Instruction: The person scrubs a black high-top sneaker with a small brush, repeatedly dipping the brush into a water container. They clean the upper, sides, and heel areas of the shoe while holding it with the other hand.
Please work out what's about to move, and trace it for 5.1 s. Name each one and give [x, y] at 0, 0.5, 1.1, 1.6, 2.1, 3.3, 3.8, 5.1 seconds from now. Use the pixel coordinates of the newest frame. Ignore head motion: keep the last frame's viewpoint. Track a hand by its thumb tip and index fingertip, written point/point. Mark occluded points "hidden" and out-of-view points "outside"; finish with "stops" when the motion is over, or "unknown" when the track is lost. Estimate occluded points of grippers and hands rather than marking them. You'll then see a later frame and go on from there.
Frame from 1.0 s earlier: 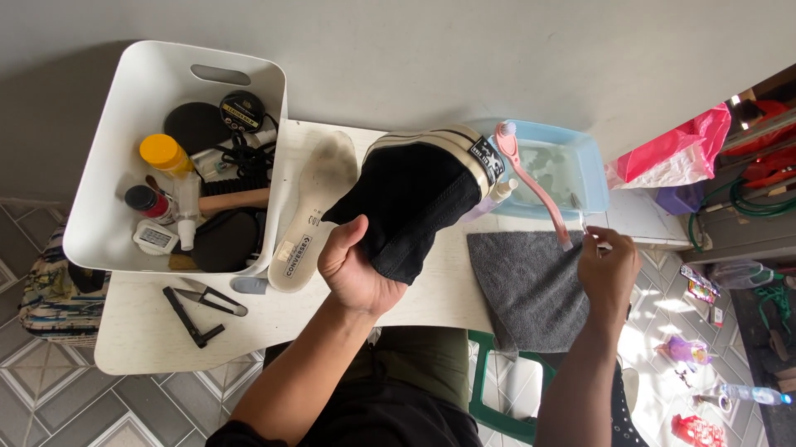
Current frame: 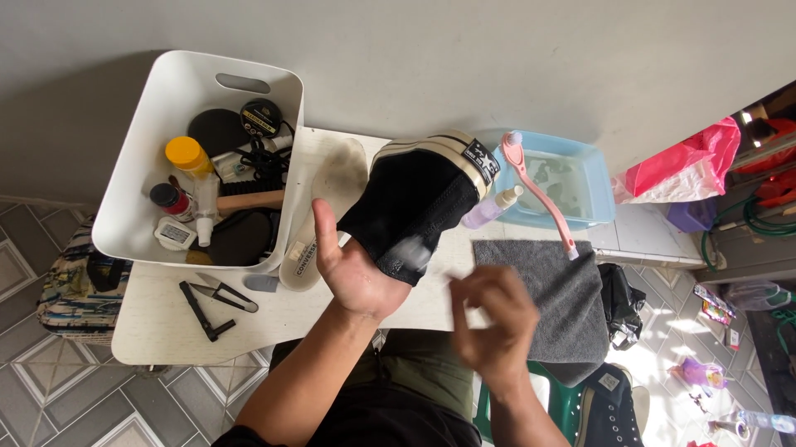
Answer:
black high-top sneaker: [417, 205] [416, 205] [399, 206] [395, 215] [407, 232] [377, 290] [389, 299] [385, 297]
small toothbrush: [435, 272] [494, 233] [456, 231] [489, 221] [449, 266] [579, 233] [595, 239] [592, 239]
left hand: [316, 202]/[406, 172] [315, 213]/[401, 171] [299, 219]/[381, 176] [301, 226]/[384, 186] [311, 235]/[395, 206] [321, 342]/[360, 298] [358, 377]/[343, 367] [370, 275]/[366, 257]
right hand: [453, 284]/[456, 302] [510, 250]/[499, 239] [472, 240]/[459, 246] [505, 239]/[495, 228] [457, 280]/[463, 286] [573, 257]/[584, 239] [590, 258]/[593, 250] [586, 256]/[589, 252]

